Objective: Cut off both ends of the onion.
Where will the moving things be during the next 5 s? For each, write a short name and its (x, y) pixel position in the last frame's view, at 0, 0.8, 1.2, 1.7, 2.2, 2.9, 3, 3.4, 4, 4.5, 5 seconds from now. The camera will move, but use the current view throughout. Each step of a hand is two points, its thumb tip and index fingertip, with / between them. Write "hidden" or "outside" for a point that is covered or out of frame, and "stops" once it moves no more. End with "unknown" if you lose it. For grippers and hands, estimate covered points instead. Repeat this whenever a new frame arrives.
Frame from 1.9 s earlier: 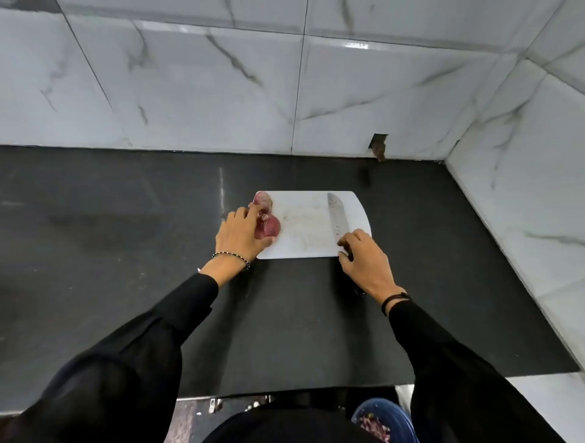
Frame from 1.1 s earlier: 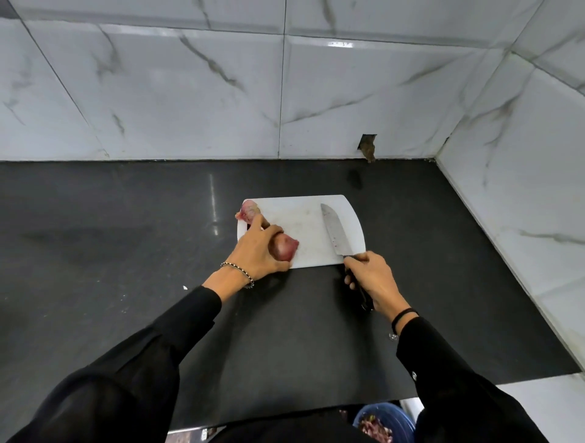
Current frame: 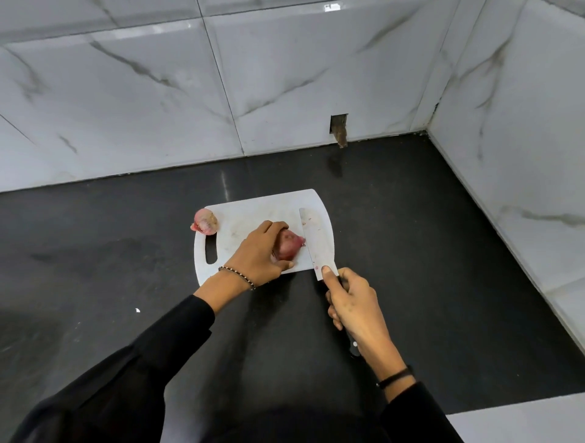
large red onion: (288, 245) (288, 238) (292, 239) (289, 238) (291, 236) (291, 233) (291, 233) (292, 232) (294, 232) (288, 237) (278, 244)
black-handled kitchen knife: (327, 273) (317, 264) (315, 259) (305, 240) (311, 251) (312, 255) (310, 252) (307, 243) (308, 247) (307, 256) (333, 260)
left hand: (293, 264)/(287, 225) (298, 253)/(286, 225) (300, 252)/(288, 216) (298, 252)/(287, 216) (302, 246)/(288, 215) (304, 243)/(293, 227) (304, 243)/(292, 226) (306, 243)/(293, 225) (307, 243)/(294, 215) (300, 250)/(285, 223) (291, 262)/(275, 227)
right hand: (325, 266)/(327, 287) (317, 269)/(320, 278) (312, 264)/(317, 274) (302, 247)/(309, 255) (306, 259)/(313, 267) (311, 268)/(316, 272) (309, 265)/(313, 268) (307, 256)/(310, 259) (303, 261)/(308, 257) (311, 279)/(315, 270) (330, 260)/(331, 278)

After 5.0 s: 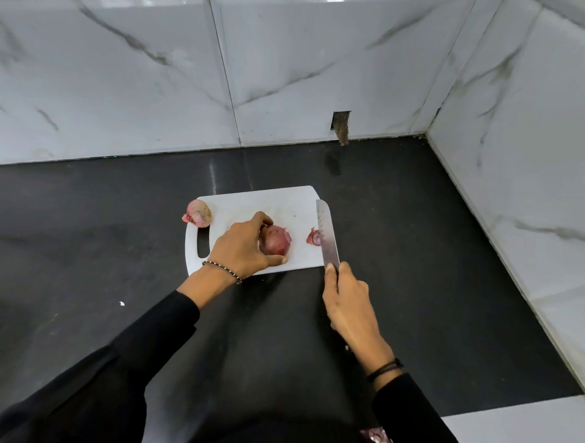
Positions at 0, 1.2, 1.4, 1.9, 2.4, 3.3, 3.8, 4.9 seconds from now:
large red onion: (275, 241) (275, 244) (284, 238) (279, 239) (283, 237) (286, 232) (288, 231) (279, 235)
black-handled kitchen knife: (332, 261) (342, 263) (336, 260) (312, 262) (305, 257) (302, 238) (304, 241) (321, 253)
left hand: (288, 261)/(272, 223) (285, 260)/(273, 226) (297, 258)/(284, 220) (290, 258)/(278, 223) (291, 252)/(281, 217) (291, 243)/(283, 218) (294, 243)/(286, 216) (289, 253)/(282, 217)
right hand: (329, 261)/(329, 279) (340, 264)/(339, 283) (333, 263)/(333, 283) (309, 268)/(308, 283) (302, 266)/(306, 273) (306, 252)/(307, 256) (308, 256)/(307, 257) (317, 258)/(319, 271)

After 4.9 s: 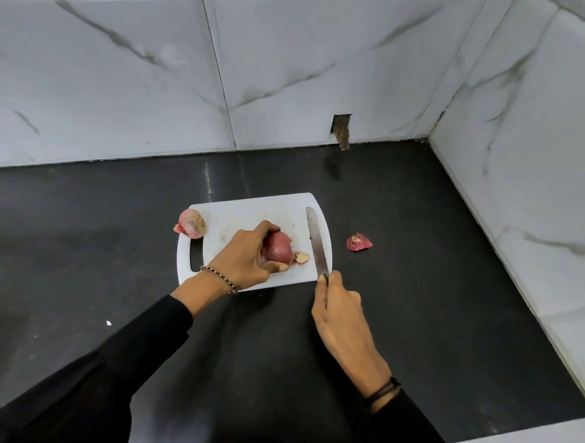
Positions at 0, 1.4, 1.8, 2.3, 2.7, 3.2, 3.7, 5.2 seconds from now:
large red onion: (277, 248) (286, 253) (289, 251) (290, 252) (289, 252) (289, 252) (286, 256) (300, 265)
black-handled kitchen knife: (323, 269) (304, 266) (307, 273) (305, 278) (303, 277) (303, 283) (311, 282) (311, 275)
left hand: (288, 267)/(280, 229) (290, 263)/(283, 244) (295, 260)/(288, 232) (296, 261)/(289, 233) (298, 265)/(289, 235) (300, 264)/(290, 228) (291, 265)/(284, 231) (310, 267)/(295, 251)
right hand: (319, 274)/(321, 288) (305, 279)/(307, 277) (308, 293)/(310, 297) (309, 301)/(307, 294) (306, 297)/(306, 284) (304, 303)/(304, 298) (308, 291)/(307, 299) (314, 292)/(316, 284)

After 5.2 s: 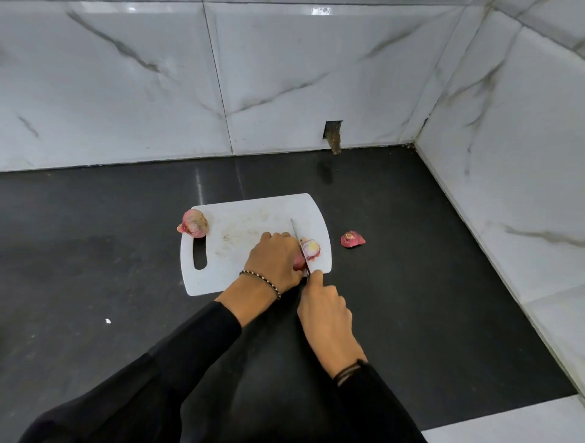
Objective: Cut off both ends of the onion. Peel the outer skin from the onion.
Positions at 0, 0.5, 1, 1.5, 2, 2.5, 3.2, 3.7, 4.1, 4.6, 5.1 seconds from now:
large red onion: (298, 260) (291, 256) (292, 254) (281, 258) (256, 267) (245, 260) (256, 263) (262, 264) (263, 263) (269, 262) (308, 263)
black-handled kitchen knife: (308, 269) (312, 274) (309, 276) (335, 269) (310, 276) (291, 262) (332, 272) (345, 275) (341, 265) (303, 272) (302, 277)
onion root end slice: (311, 248) (311, 248) (311, 248) (336, 250) (375, 259) stops
left hand: (307, 261)/(293, 247) (300, 269)/(287, 249) (301, 266)/(286, 248) (295, 273)/(276, 252) (273, 284)/(254, 247) (263, 272)/(240, 236) (272, 273)/(250, 237) (279, 279)/(256, 242) (282, 278)/(259, 247) (283, 279)/(266, 242) (325, 282)/(308, 243)
right hand: (311, 285)/(313, 279) (311, 279)/(312, 291) (314, 290)/(314, 292) (332, 273)/(333, 289) (307, 280)/(311, 297) (290, 265)/(292, 279) (329, 271)/(325, 289) (342, 274)/(342, 294) (339, 265)/(338, 285) (306, 259)/(315, 269) (323, 254)/(327, 259)

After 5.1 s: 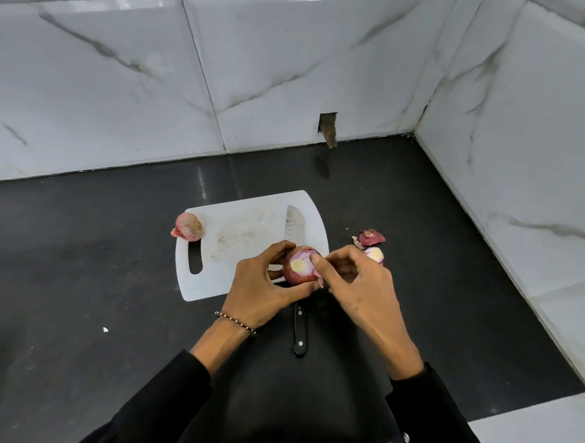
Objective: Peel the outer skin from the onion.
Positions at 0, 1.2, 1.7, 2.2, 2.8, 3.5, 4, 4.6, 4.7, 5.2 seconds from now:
large red onion: (302, 266) (348, 242) (357, 239) (356, 244) (341, 234) (347, 244) (350, 246) (344, 252) stops
left hand: (320, 285)/(302, 245) (343, 243)/(353, 238) (354, 242)/(370, 232) (359, 242)/(376, 231) (337, 218)/(337, 213) (356, 223)/(363, 236) (358, 224)/(358, 237) (352, 230)/(352, 244) stops
right hand: (316, 257)/(322, 261) (347, 259)/(360, 227) (357, 257)/(372, 248) (374, 244)/(373, 229) (369, 250)/(370, 247) (354, 255)/(360, 240) (354, 256)/(370, 241) (367, 255)/(362, 248) (368, 259)/(362, 250) (370, 263)/(365, 259)

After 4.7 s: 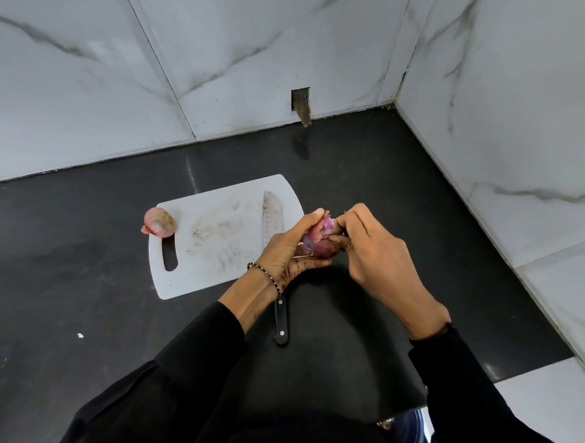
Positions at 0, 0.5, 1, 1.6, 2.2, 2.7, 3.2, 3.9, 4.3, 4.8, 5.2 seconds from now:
large red onion: (321, 237) (320, 233) (313, 226) (314, 234) (324, 241) (319, 242) (322, 239) (330, 248) (320, 236) (318, 232) (318, 227)
thin strip of onion skin: hidden hidden (331, 246) (329, 260) stops
purple piece of onion skin: hidden hidden hidden hidden hidden hidden hidden hidden (328, 248) (338, 245) (358, 219)
left hand: (324, 214)/(326, 228) (324, 212)/(325, 227) (311, 207)/(318, 222) (315, 208)/(324, 230) (333, 210)/(329, 252) (329, 212)/(322, 252) (327, 205)/(327, 245) (338, 227)/(341, 257) (326, 215)/(331, 251) (323, 214)/(338, 250) (321, 203)/(334, 237)
right hand: (345, 241)/(339, 233) (347, 245)/(343, 242) (345, 253)/(342, 250) (336, 241)/(338, 227) (320, 263)/(336, 243) (315, 259)/(332, 252) (333, 243)/(335, 235) (357, 243)/(349, 241) (342, 245)/(341, 244) (348, 245)/(346, 243) (372, 218)/(369, 218)

